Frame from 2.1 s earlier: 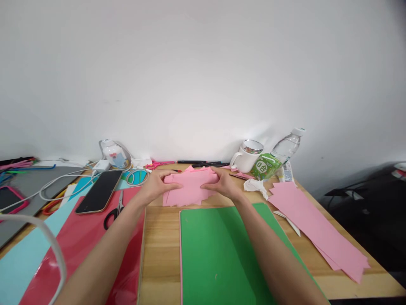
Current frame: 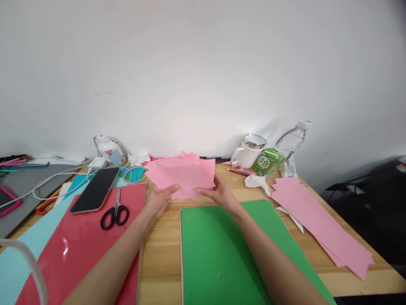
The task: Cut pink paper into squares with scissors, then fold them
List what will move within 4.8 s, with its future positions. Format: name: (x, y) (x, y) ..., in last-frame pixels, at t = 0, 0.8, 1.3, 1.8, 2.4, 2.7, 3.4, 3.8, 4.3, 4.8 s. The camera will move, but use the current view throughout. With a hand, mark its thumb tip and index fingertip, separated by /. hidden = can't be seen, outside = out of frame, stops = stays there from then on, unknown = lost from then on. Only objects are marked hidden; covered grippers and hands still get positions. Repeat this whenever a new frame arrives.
stack of pink paper squares: (183, 175) (183, 175) (188, 181) (189, 185) (189, 185) (189, 187) (185, 188) stops
right hand: (198, 191)/(199, 171) (206, 178)/(209, 180) (200, 183)/(213, 163) (193, 189)/(211, 161) (195, 185)/(211, 163) (196, 185)/(201, 170) (190, 191)/(187, 178) (192, 189)/(196, 171) (191, 191)/(192, 171) (188, 195)/(189, 175)

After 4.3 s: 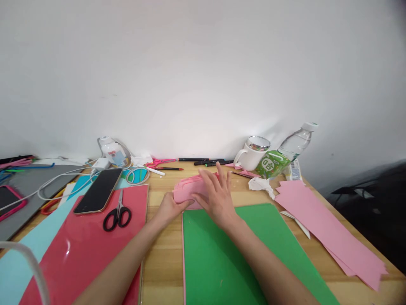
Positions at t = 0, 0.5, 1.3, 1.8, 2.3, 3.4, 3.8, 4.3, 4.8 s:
stack of pink paper squares: (190, 190) (189, 192) (195, 193) (196, 191) (195, 191) (196, 193) (194, 196) stops
left hand: (193, 199)/(191, 198) (191, 199)/(191, 200) (194, 200)/(189, 193) (192, 197)/(192, 180) (188, 193)/(187, 181) (186, 191)/(189, 180) (180, 185)/(185, 180) (185, 188)/(187, 178) (183, 190)/(185, 180)
right hand: (194, 193)/(195, 173) (191, 197)/(192, 177) (212, 180)/(209, 173) (207, 179)/(210, 176) (209, 179)/(211, 170) (207, 180)/(210, 175) (211, 180)/(205, 183) (209, 177)/(207, 179) (214, 179)/(205, 186)

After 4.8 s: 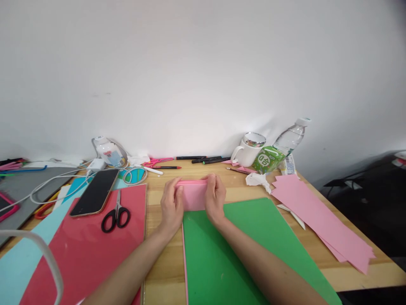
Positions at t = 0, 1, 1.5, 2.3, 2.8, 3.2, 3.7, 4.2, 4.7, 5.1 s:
stack of pink paper squares: (193, 195) (195, 189) (191, 192) (191, 192) (190, 193) (192, 193) (187, 187) (196, 199) (185, 186) (182, 187)
left hand: (182, 188)/(184, 179) (189, 193)/(185, 186) (169, 182)/(174, 177) (170, 185)/(172, 186) (176, 187)/(181, 177) (183, 190)/(185, 180) (179, 190)/(174, 176) (189, 193)/(190, 188) (179, 185)/(178, 182) (175, 180)/(178, 180)
right hand: (212, 176)/(203, 184) (200, 180)/(206, 181) (208, 176)/(206, 179) (196, 185)/(204, 182) (199, 182)/(203, 187) (205, 178)/(201, 186) (193, 192)/(195, 188) (204, 184)/(204, 184) (192, 198)/(190, 194) (195, 188)/(190, 190)

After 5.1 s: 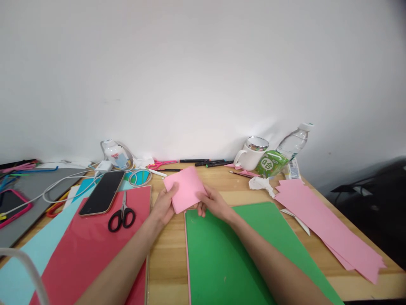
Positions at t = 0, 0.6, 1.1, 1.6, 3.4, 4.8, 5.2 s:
stack of pink paper squares: (185, 189) (216, 168) (218, 169) (199, 189) (189, 187) stops
pink scissors and white pen: (162, 164) (162, 164) (162, 164) (162, 164) (163, 163) (132, 158) (88, 186)
left hand: (180, 182)/(182, 182) (159, 180)/(157, 178) (150, 181)/(152, 177) (157, 179)/(158, 176) (163, 173)/(169, 171) (129, 167)/(124, 163) (89, 189)/(80, 194)
right hand: (198, 190)/(193, 193) (222, 174)/(221, 177) (222, 177)/(223, 175) (205, 191)/(207, 194) unknown

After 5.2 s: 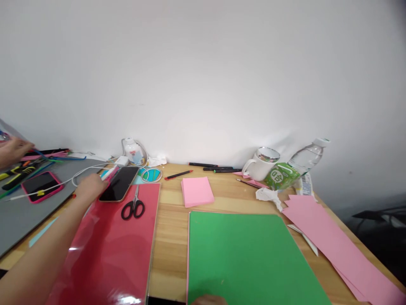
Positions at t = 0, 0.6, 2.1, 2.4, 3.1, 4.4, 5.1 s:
black pen with red tip: (178, 175) (178, 175) (165, 152) (155, 157) (165, 167) stops
crumpled white tissue: (268, 196) (268, 196) (268, 196) (268, 196) (268, 196) (264, 194) (189, 178)
left hand: (109, 178)/(101, 181) (139, 172)/(141, 170) (158, 163)/(158, 163) (155, 170)/(155, 171) (156, 170)/(161, 168) (198, 201)/(201, 188) (155, 160)/(159, 154)

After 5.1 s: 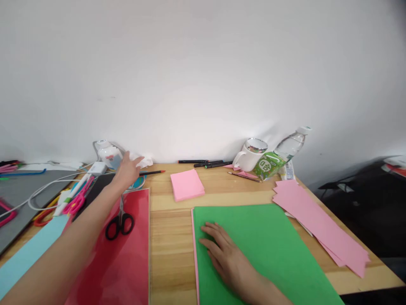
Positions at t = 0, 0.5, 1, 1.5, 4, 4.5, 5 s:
crumpled white tissue: (180, 181) (120, 177) stops
large green paper sheet: (252, 252) (252, 252) (252, 252) (251, 250) (252, 269) stops
left hand: (139, 165)/(143, 157) (167, 189)/(174, 182) (183, 200)/(184, 189) (182, 195)/(189, 191) (198, 222)/(214, 211) (199, 226)/(215, 214) (213, 231)/(218, 213)
right hand: (214, 250)/(201, 244) (208, 242)/(199, 237) outside/(192, 281) (229, 296)/(217, 274) unknown

